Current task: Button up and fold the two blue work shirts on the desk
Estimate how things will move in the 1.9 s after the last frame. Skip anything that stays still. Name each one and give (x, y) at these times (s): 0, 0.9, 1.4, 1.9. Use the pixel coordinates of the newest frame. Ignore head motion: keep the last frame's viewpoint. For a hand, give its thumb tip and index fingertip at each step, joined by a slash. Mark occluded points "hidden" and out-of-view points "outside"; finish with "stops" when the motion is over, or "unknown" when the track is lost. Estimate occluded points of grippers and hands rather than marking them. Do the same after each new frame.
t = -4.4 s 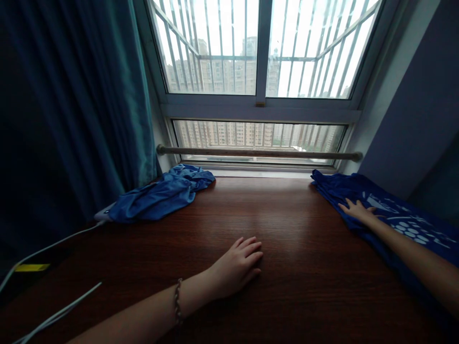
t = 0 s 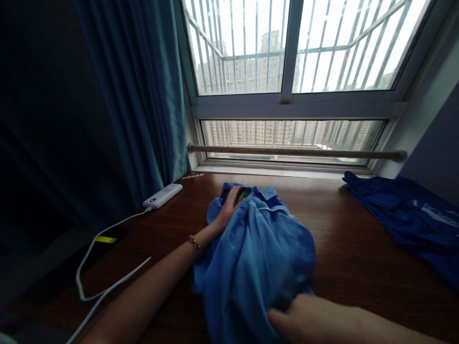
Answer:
light blue work shirt with neon stripe: (257, 256) (279, 260) (271, 258) (287, 259)
left hand: (245, 202)/(245, 192) (245, 215)/(241, 202) unknown
right hand: (287, 337)/(270, 333) (337, 191)/(337, 182) (346, 260)/(323, 253) (424, 167)/(398, 163)

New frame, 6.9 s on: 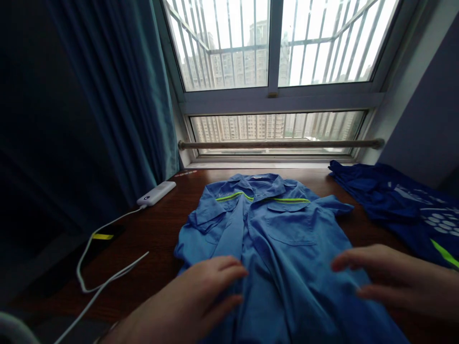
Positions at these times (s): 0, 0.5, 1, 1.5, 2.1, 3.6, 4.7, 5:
light blue work shirt with neon stripe: (271, 253) (264, 241) (268, 229) stops
left hand: (239, 300)/(249, 286) (259, 195)/(261, 190) (258, 189)/(262, 187) (253, 184)/(258, 185) (257, 193)/(259, 190) (260, 190)/(258, 188) (260, 183)/(257, 185) (258, 182)/(253, 183)

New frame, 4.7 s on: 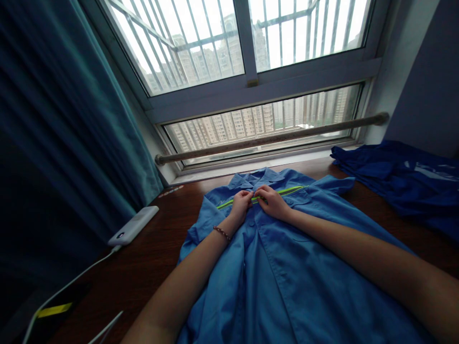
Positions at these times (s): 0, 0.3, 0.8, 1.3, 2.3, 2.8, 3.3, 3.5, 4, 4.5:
left hand: (255, 193)/(252, 195) (253, 192)/(248, 193) (257, 194)/(251, 191) (257, 194)/(251, 191) (260, 197)/(252, 191) stops

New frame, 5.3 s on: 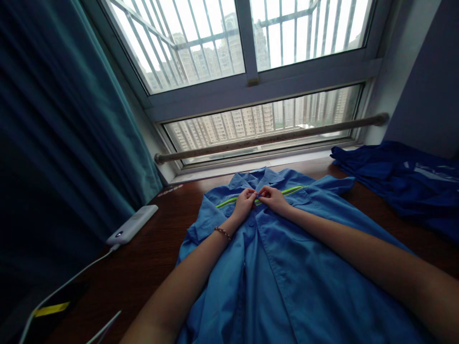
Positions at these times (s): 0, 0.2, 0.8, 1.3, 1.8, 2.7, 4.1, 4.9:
light blue work shirt with neon stripe: (273, 255) (272, 255) (273, 257) (275, 263) (279, 268) (274, 270) stops
left hand: (259, 193)/(257, 194) (260, 195)/(259, 194) (258, 199)/(259, 192) (258, 198)/(259, 192) (262, 209)/(258, 195) (257, 234)/(253, 231) (266, 225)/(259, 223) (261, 218)/(254, 219)
right hand: (260, 199)/(259, 196) (259, 197)/(260, 196) (255, 214)/(255, 206) (264, 227)/(266, 225) (269, 223)/(274, 229) (269, 218)/(276, 222) (266, 224)/(262, 229) (264, 226)/(259, 227)

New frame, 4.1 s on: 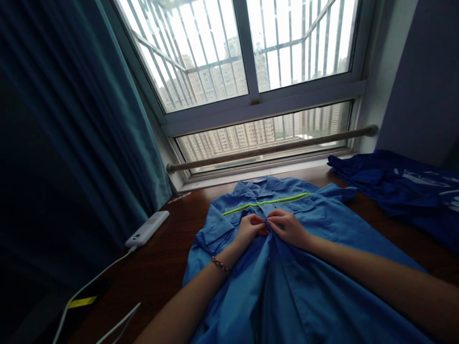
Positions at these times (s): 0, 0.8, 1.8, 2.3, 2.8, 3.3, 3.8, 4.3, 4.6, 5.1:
light blue work shirt with neon stripe: (278, 263) (279, 264) (279, 263) (279, 262) (283, 250) stops
left hand: (271, 225)/(264, 224) (266, 219)/(260, 221) (269, 221)/(262, 219) (272, 226)/(266, 222) (267, 206)/(264, 205) (268, 202)/(265, 199) (263, 201)/(263, 198) stops
right hand: (270, 223)/(267, 228) (268, 226)/(264, 226) (270, 219)/(271, 222) (271, 219)/(272, 223) (270, 200)/(269, 203) (266, 197)/(270, 199) (267, 212)/(265, 208) (272, 222)/(272, 221) (273, 225)/(272, 224) (269, 223)/(271, 226)

